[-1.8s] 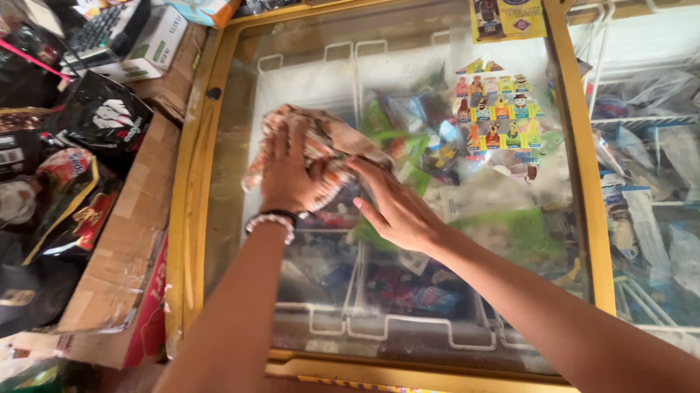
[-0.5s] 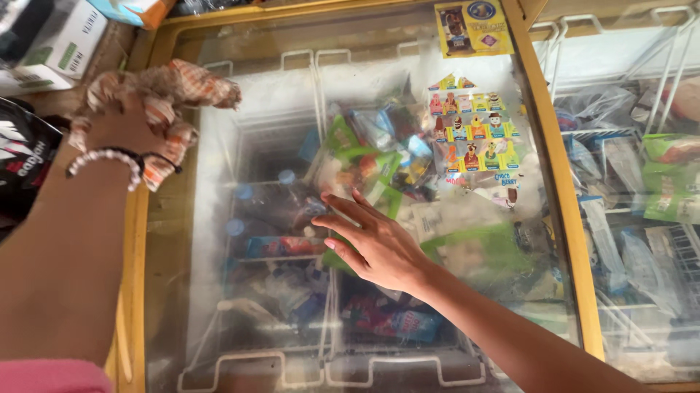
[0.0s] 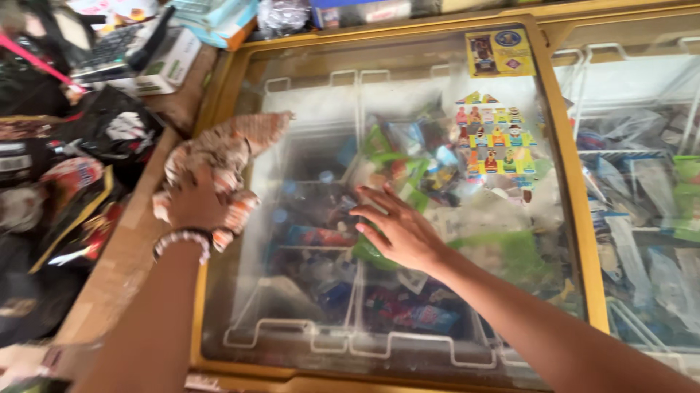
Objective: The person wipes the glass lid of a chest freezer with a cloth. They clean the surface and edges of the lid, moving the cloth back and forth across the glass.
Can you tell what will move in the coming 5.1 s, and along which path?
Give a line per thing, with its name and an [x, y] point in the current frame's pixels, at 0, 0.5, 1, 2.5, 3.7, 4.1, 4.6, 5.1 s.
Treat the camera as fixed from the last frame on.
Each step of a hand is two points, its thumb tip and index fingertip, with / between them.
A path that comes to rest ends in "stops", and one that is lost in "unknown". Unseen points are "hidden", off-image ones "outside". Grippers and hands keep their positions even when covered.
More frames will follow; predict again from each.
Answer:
orange and white checked cloth: [219, 169] [203, 275] [206, 278] [224, 315] [193, 311] [202, 353] [271, 356] [344, 350]
left hand: [226, 194]/[203, 165] [220, 310]/[191, 279] [225, 300]/[192, 266] [257, 339]/[221, 306] [225, 339]/[169, 307] outside/[185, 372] [304, 378]/[291, 387] [377, 374]/[369, 371]
right hand: [358, 227]/[354, 212] [358, 239]/[354, 221] [357, 239]/[351, 220] [351, 240]/[347, 219] [353, 240]/[349, 221] [359, 250]/[354, 227] [357, 258]/[352, 233] [363, 263]/[358, 243]

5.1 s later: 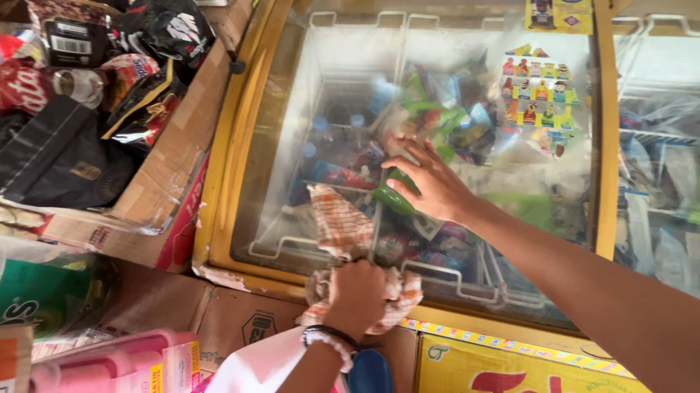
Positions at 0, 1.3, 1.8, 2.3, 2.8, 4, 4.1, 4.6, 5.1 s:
orange and white checked cloth: [355, 267] [337, 206] [251, 227] [196, 223] [206, 224] [192, 219] [191, 220] [179, 216] [181, 213]
left hand: [383, 291]/[376, 288] [342, 226]/[315, 202] [241, 253]/[222, 231] [186, 267]/[171, 254] [218, 279]/[200, 260] [228, 284]/[180, 251] [230, 284]/[179, 251] [229, 285]/[171, 258] [232, 281]/[171, 258]
right hand: [389, 185]/[386, 168] [327, 263]/[320, 209] [259, 284]/[237, 246] [197, 254]/[167, 244] [219, 280]/[201, 262] [215, 271]/[188, 251] [213, 270]/[184, 249] [164, 266]/[166, 253] [171, 263]/[172, 253]

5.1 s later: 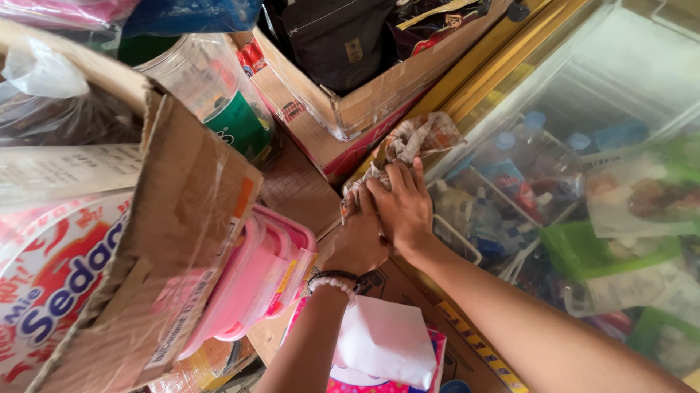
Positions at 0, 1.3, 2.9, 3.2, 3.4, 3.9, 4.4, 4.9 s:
orange and white checked cloth: [402, 153] [402, 150] hidden hidden [536, 50] [515, 61] [501, 63] [542, 45]
left hand: [390, 244]/[359, 182] [388, 230]/[360, 176] [516, 173]/[483, 131] [527, 181]/[486, 128] [542, 204]/[486, 130] [539, 208]/[482, 135] [544, 204]/[489, 127] [542, 205]/[488, 129]
right hand: [366, 193]/[372, 184] [381, 194]/[378, 182] unknown

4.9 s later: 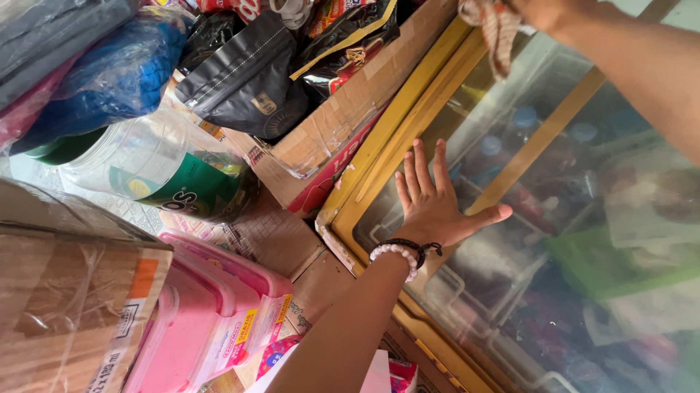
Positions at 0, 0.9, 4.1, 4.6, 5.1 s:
orange and white checked cloth: [492, 24] [521, 6] hidden [452, 36] [408, 114]
left hand: [509, 216]/[436, 141] [509, 219]/[436, 141] [505, 217]/[437, 138] [497, 226]/[429, 146] [494, 229]/[417, 164]

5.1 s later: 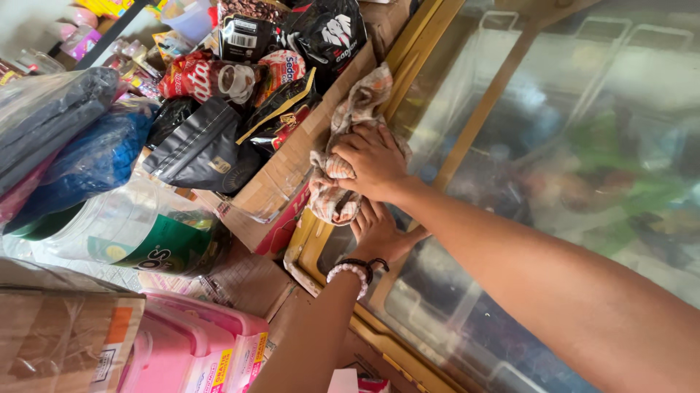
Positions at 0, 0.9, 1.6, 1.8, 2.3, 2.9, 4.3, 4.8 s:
orange and white checked cloth: [350, 147] [382, 89] [390, 124] [367, 170] [319, 219] [318, 221] [318, 244] [314, 292]
left hand: [435, 227]/[368, 186] [395, 158]/[387, 87] [412, 207]/[382, 139] [399, 256]/[360, 191] [345, 264]/[298, 247] [326, 228]/[306, 210] [332, 227]/[312, 200] [320, 280]/[308, 262]
right hand: [336, 185]/[335, 148] [383, 132]/[383, 87] [394, 184]/[391, 138] [376, 233]/[369, 185] [367, 267]/[356, 210] [375, 262]/[363, 225] stops

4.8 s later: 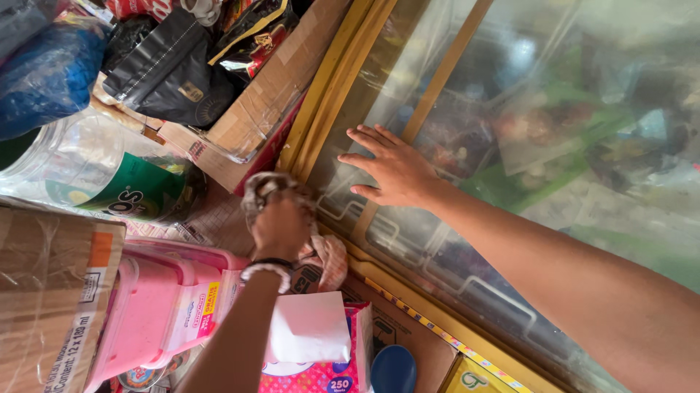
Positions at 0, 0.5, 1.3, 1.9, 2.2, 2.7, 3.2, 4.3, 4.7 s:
orange and white checked cloth: [293, 224] [306, 165] [304, 197] [314, 141] [320, 127] [342, 76] [368, 41] [317, 155] [320, 132]
left hand: [299, 212]/[287, 195] [336, 150]/[324, 131] [325, 173]/[310, 164] [353, 120]/[342, 112] [364, 103]/[353, 96] [391, 47]/[387, 48] [419, 5]/outside [352, 140]/[335, 121] [362, 129]/[347, 105]
right hand: [352, 191]/[343, 157] [357, 190]/[348, 157] [353, 187]/[344, 155] [371, 169]/[359, 122] [377, 162]/[371, 113] [382, 137]/[395, 84] [379, 140]/[375, 97] [382, 133]/[386, 115] [381, 133]/[383, 115]

